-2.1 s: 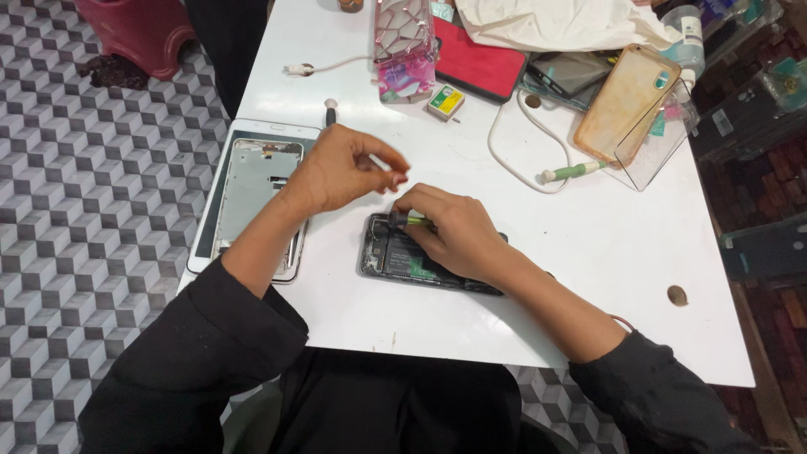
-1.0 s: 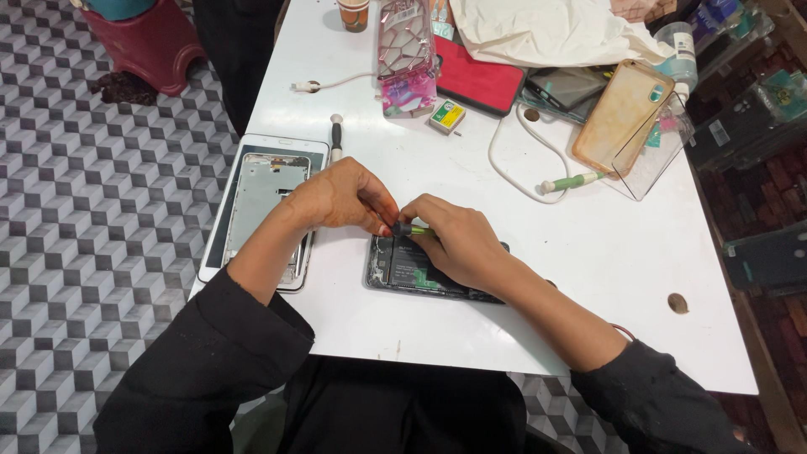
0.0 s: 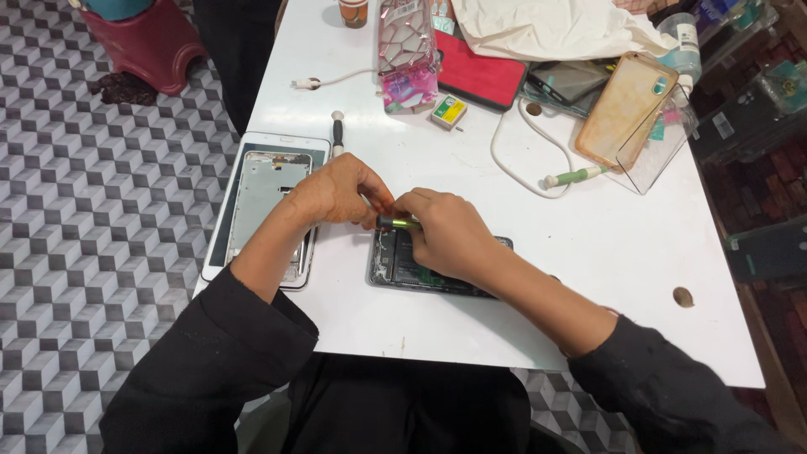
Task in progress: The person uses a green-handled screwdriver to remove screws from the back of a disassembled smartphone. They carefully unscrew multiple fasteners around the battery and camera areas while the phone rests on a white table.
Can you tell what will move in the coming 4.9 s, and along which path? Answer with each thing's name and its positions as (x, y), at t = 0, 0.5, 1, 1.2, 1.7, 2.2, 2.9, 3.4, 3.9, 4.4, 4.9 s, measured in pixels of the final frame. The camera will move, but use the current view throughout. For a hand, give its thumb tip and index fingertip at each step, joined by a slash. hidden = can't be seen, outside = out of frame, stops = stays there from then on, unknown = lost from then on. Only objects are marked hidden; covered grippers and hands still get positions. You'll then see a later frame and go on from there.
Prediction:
green and black precision screwdriver: (411, 224) (420, 208) (410, 236) (410, 237) (412, 237) (416, 238) stops
right hand: (417, 231)/(398, 215) (407, 215)/(403, 206) (395, 251)/(388, 239) (397, 251)/(385, 237) (400, 251)/(386, 236) (406, 250)/(391, 237) (414, 251)/(392, 239) stops

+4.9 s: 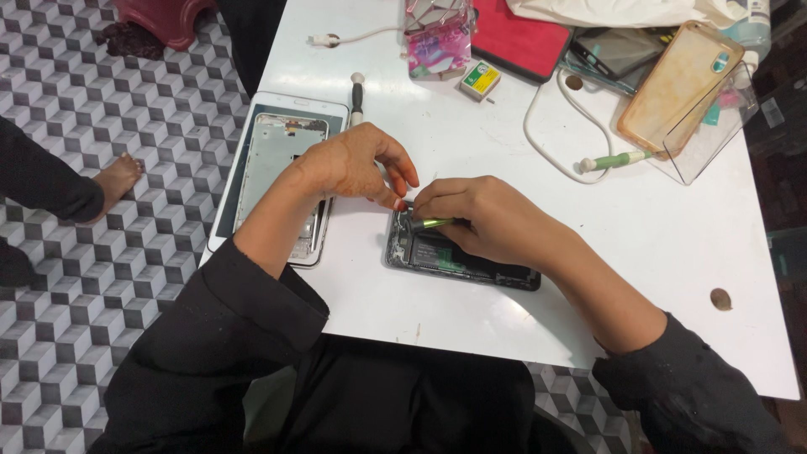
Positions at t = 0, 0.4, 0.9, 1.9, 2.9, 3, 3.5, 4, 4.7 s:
green and black precision screwdriver: (444, 222) (443, 222) (434, 243) (477, 170) (444, 159) stops
left hand: (392, 213)/(409, 188) (393, 212)/(408, 187) (395, 211)/(408, 185) (401, 228)/(409, 191) stops
right hand: (439, 232)/(415, 220) (436, 232)/(418, 219) (447, 238)/(428, 234) (465, 140)/(466, 175) (434, 160)/(467, 109) stops

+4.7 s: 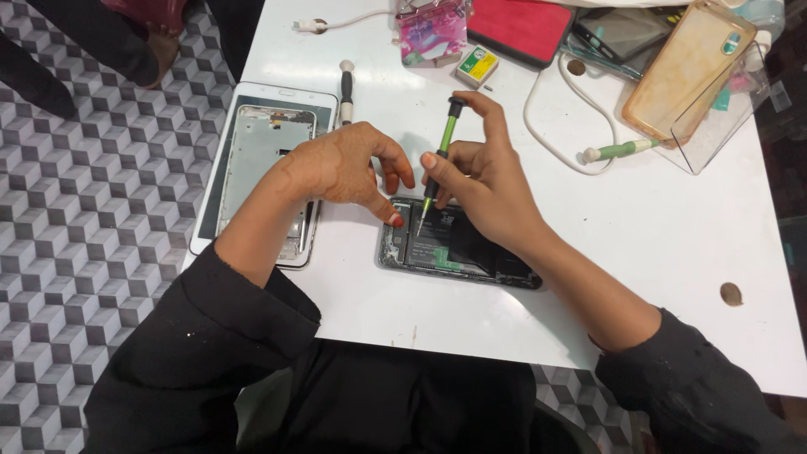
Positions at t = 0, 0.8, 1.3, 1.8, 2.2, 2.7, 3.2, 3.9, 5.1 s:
green and black precision screwdriver: (441, 156) (439, 154) (440, 156) (441, 156) (465, 162) (429, 243) (446, 230) (427, 234) (433, 224)
right hand: (429, 160)/(459, 99) (428, 159)/(462, 96) (428, 159)/(463, 99) (430, 161)/(463, 99) (465, 145)/(471, 87) (432, 252)/(401, 192) (436, 246)/(416, 187) (435, 238)/(401, 209) (443, 230)/(412, 200)

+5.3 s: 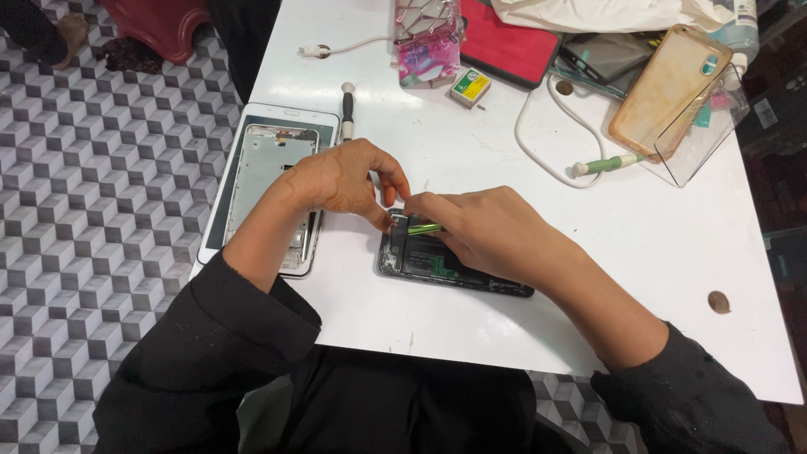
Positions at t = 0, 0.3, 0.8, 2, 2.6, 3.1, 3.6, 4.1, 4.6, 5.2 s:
green and black precision screwdriver: (434, 228) (442, 221) (457, 201) (420, 227) (416, 235) (428, 222) (453, 192) (434, 198) (431, 201) (425, 206)
right hand: (433, 233)/(414, 207) (439, 229)/(426, 214) (457, 212)/(433, 190) (429, 229)/(401, 214) (424, 230)/(393, 223) (424, 228)/(406, 209) (442, 192)/(440, 178) (447, 194)/(465, 165) (441, 196)/(461, 167) (439, 202)/(454, 175)

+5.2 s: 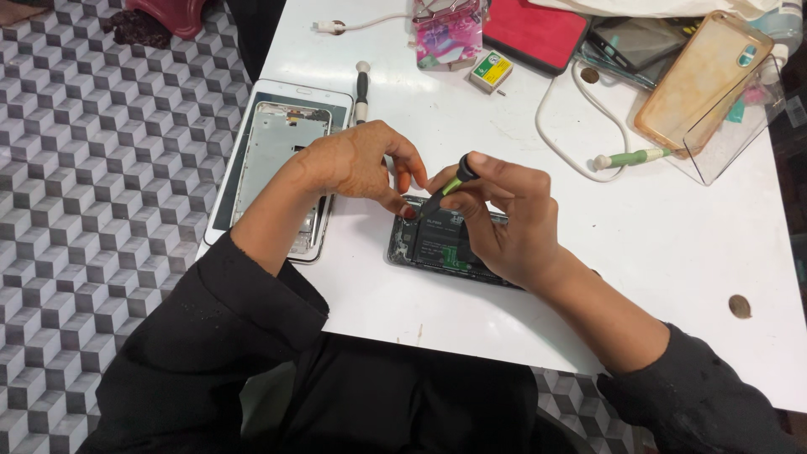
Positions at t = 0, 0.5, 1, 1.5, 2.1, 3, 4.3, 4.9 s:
green and black precision screwdriver: (444, 190) (443, 192) (426, 237) (408, 285) (442, 197) (458, 174) (459, 174) (431, 208)
left hand: (407, 223)/(416, 191) (406, 221)/(417, 190) (402, 218)/(416, 189) (405, 218)/(416, 189) (403, 219)/(414, 189) (402, 220)/(415, 191) (403, 220)/(416, 191) (418, 163)/(413, 153)
right hand: (458, 187)/(479, 158) (453, 189)/(475, 161) (441, 227)/(445, 206) (396, 304)/(415, 299) (447, 198)/(472, 173) (468, 166)/(502, 144) (468, 162)/(503, 137) (424, 221)/(447, 187)

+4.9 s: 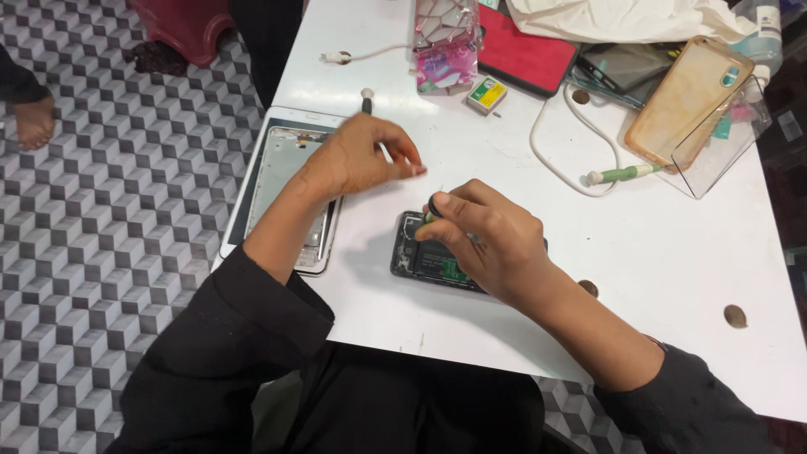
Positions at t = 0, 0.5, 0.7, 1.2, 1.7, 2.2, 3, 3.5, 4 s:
green and black precision screwdriver: (430, 217) (450, 202) (444, 208) (441, 211) stops
left hand: (421, 175)/(416, 166) (393, 166)/(386, 154) (394, 165)/(389, 156) (383, 160)/(390, 163) (386, 155)/(392, 145) (407, 114)/(404, 117) (444, 180)/(444, 176) (435, 197)/(440, 192) (438, 186)/(434, 177)
right hand: (425, 230)/(445, 197) (442, 205)/(476, 178) (455, 202)/(471, 180) (437, 220)/(467, 194) (429, 221)/(466, 195) (426, 224)/(459, 200) (430, 224)/(454, 215) (424, 228)/(457, 215) (422, 226)/(459, 204)

